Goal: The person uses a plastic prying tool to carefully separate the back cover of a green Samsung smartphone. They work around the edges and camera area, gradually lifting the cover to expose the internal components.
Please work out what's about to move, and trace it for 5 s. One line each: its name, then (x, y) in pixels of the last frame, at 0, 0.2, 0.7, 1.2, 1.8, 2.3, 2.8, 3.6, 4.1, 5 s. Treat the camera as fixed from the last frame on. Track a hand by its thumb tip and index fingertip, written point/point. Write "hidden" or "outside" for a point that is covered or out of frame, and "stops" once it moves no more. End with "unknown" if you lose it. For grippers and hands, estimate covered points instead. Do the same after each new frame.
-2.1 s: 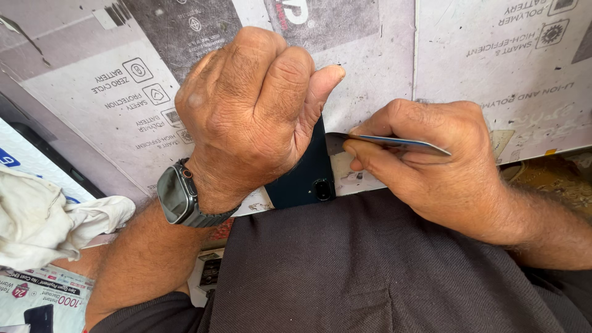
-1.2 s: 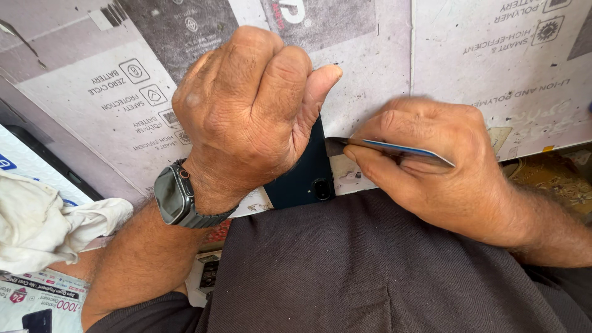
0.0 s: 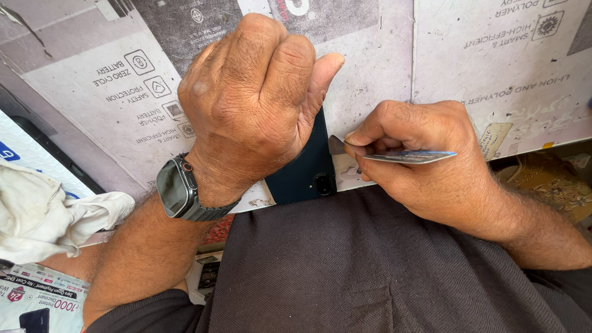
green Samsung smartphone: (300, 165) (299, 165) (299, 171) (301, 184) (291, 178) (295, 174) (284, 180) (306, 135) (246, 160) (234, 201)
prying tool with blue and black handle: (393, 154) (389, 154) (505, 159) outside stops
left hand: (337, 64)/(304, 52) (337, 63)/(303, 50) (333, 68)/(297, 55) (327, 72)/(301, 77) (323, 60)/(298, 60) (325, 66)/(295, 70) (268, 99)/(254, 64) (312, 180)/(305, 167) (247, 176)/(279, 242) (294, 222)/(323, 289)
right hand: (356, 155)/(356, 146) (355, 158)/(354, 146) (415, 130)/(425, 115) (369, 178)/(373, 164) (335, 158)/(350, 156) (473, 125)/(489, 129) (338, 163)/(348, 123) (333, 73)/(310, 40) (330, 133)/(255, 51) (337, 185)/(308, 118)

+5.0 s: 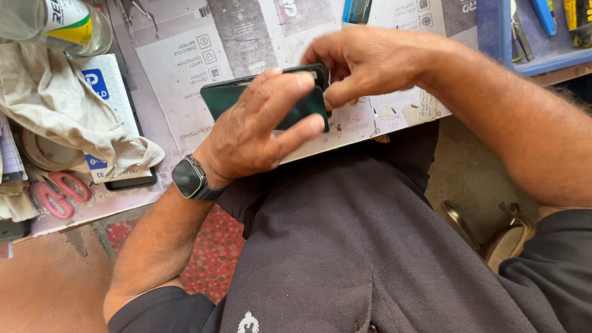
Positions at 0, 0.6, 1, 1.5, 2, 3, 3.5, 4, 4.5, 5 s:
green Samsung smartphone: (266, 100) (286, 81) (272, 70) (285, 74) (288, 77) (290, 84) (291, 84) (281, 84) (289, 84) (290, 90)
prying tool with blue and black handle: (356, 14) (356, 14) (356, 14) (356, 14) (356, 14) (356, 14) (356, 14) (356, 14) outside outside
left hand: (301, 126)/(319, 120) (303, 143)/(316, 115) (290, 98)/(211, 20) (286, 93)/(230, 13) (278, 90)/(234, 22) (259, 72)/(236, 57) (261, 68)/(234, 55) (271, 83)/(235, 32) (286, 100)/(250, 14) (276, 101)/(275, 18)
right hand: (328, 101)/(311, 74) (338, 94)/(296, 83) (321, 140)/(292, 71) (328, 130)/(298, 70) (335, 118)/(296, 72) (346, 76)/(288, 107) (347, 77)/(287, 106) (316, 127)/(288, 106) (400, 20)/(362, 12) (370, 22)/(362, 2)

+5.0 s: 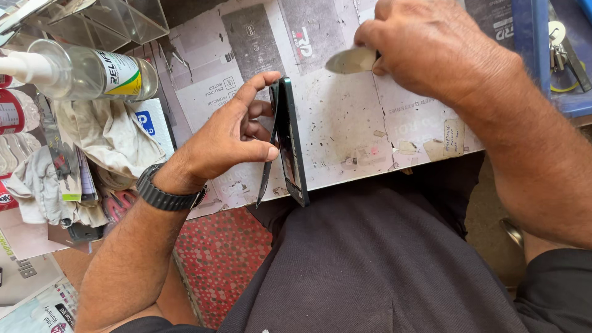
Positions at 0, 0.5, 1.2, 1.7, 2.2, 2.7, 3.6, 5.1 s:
green Samsung smartphone: (289, 141) (285, 141) (301, 133) (306, 133) (312, 139) (314, 137) (317, 145) (314, 138)
prying tool with blue and black handle: (370, 61) (364, 89) (365, 88) (388, 83) (394, 83) (393, 95) (393, 100) (409, 118)
left hand: (273, 153)/(277, 75) (285, 158)/(273, 70) (303, 157)/(288, 66) (300, 164)/(295, 74) (303, 166)/(312, 89) (304, 165)/(314, 97) (308, 170)/(333, 113) (304, 162)/(327, 103)
right hand: (375, 69)/(368, 50) (357, 96)/(350, 76) (363, 97)/(361, 56) (348, 95)/(347, 78) (355, 104)/(350, 104) (357, 104)/(354, 90) (358, 97)/(360, 85) (377, 122)/(377, 108)

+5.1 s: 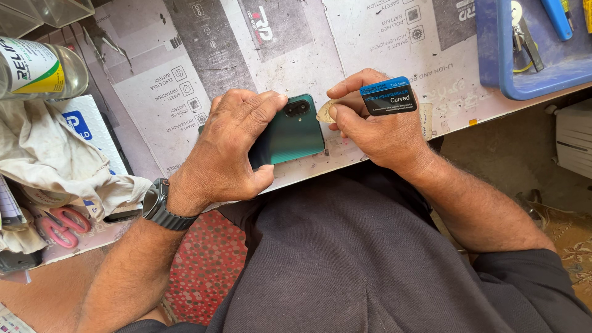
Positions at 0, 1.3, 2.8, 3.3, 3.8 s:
prying tool with blue and black handle: (368, 102) (360, 99) (372, 114) (368, 117) (366, 111)
right hand: (337, 110)/(336, 95) (329, 102)/(328, 90) (339, 115)/(340, 102) (336, 117)/(337, 107) (331, 105)/(338, 93)

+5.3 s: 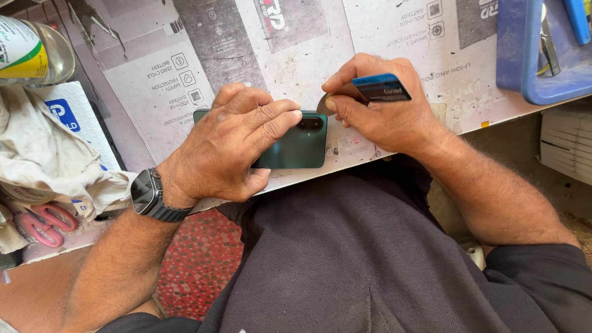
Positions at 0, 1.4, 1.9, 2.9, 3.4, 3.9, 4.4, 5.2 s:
green Samsung smartphone: (276, 141) (260, 142) (259, 141) (257, 135) (260, 132) (250, 126) (239, 138) (234, 128)
prying tool with blue and black handle: (365, 93) (348, 107) (354, 127) (349, 144) (355, 152) (349, 150) (339, 165) (349, 179)
left hand: (261, 168)/(297, 115) (254, 173)/(232, 100) (256, 175)/(212, 89) (220, 89)/(210, 96) (213, 84)/(209, 92) (226, 119)/(178, 89) (228, 142)/(172, 115) (199, 120)/(160, 106)
right hand: (330, 101)/(330, 88) (318, 115)/(321, 103) (325, 125)/(329, 114) (321, 136)/(325, 127) (332, 139)/(332, 133) (330, 138)/(333, 134) (316, 157)/(322, 152) (330, 165)/(333, 158)

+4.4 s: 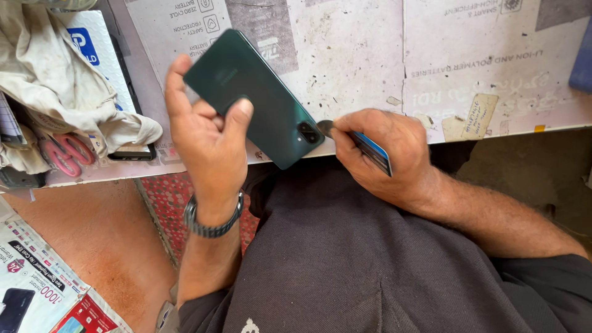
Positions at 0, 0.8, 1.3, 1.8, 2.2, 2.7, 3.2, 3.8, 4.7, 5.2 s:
green Samsung smartphone: (254, 97) (250, 85) (247, 81) (247, 81) (241, 88) (241, 95) (214, 111) (219, 108) (236, 75) (254, 75)
prying tool with blue and black handle: (359, 143) (368, 162) (336, 40) (324, 43) (324, 91) (330, 132) (343, 166) (321, 166) (309, 116) (341, 81)
left hand: (242, 99)/(185, 59) (214, 69)/(172, 47) (242, 93)/(216, 61) (230, 88)/(218, 64) (206, 98)/(201, 75) (184, 106)/(192, 94) (148, 124)/(170, 113) (162, 128)/(176, 121) (212, 95)/(189, 77) (232, 71)/(217, 63)
right hand: (335, 131)/(343, 126) (349, 143)/(354, 135) (314, 50)/(315, 29) (297, 60)/(303, 39) (296, 100)/(300, 99) (308, 130)/(309, 129) (309, 159)/(315, 157) (289, 163)/(297, 154) (276, 122)/(283, 122) (310, 92)/(306, 102)

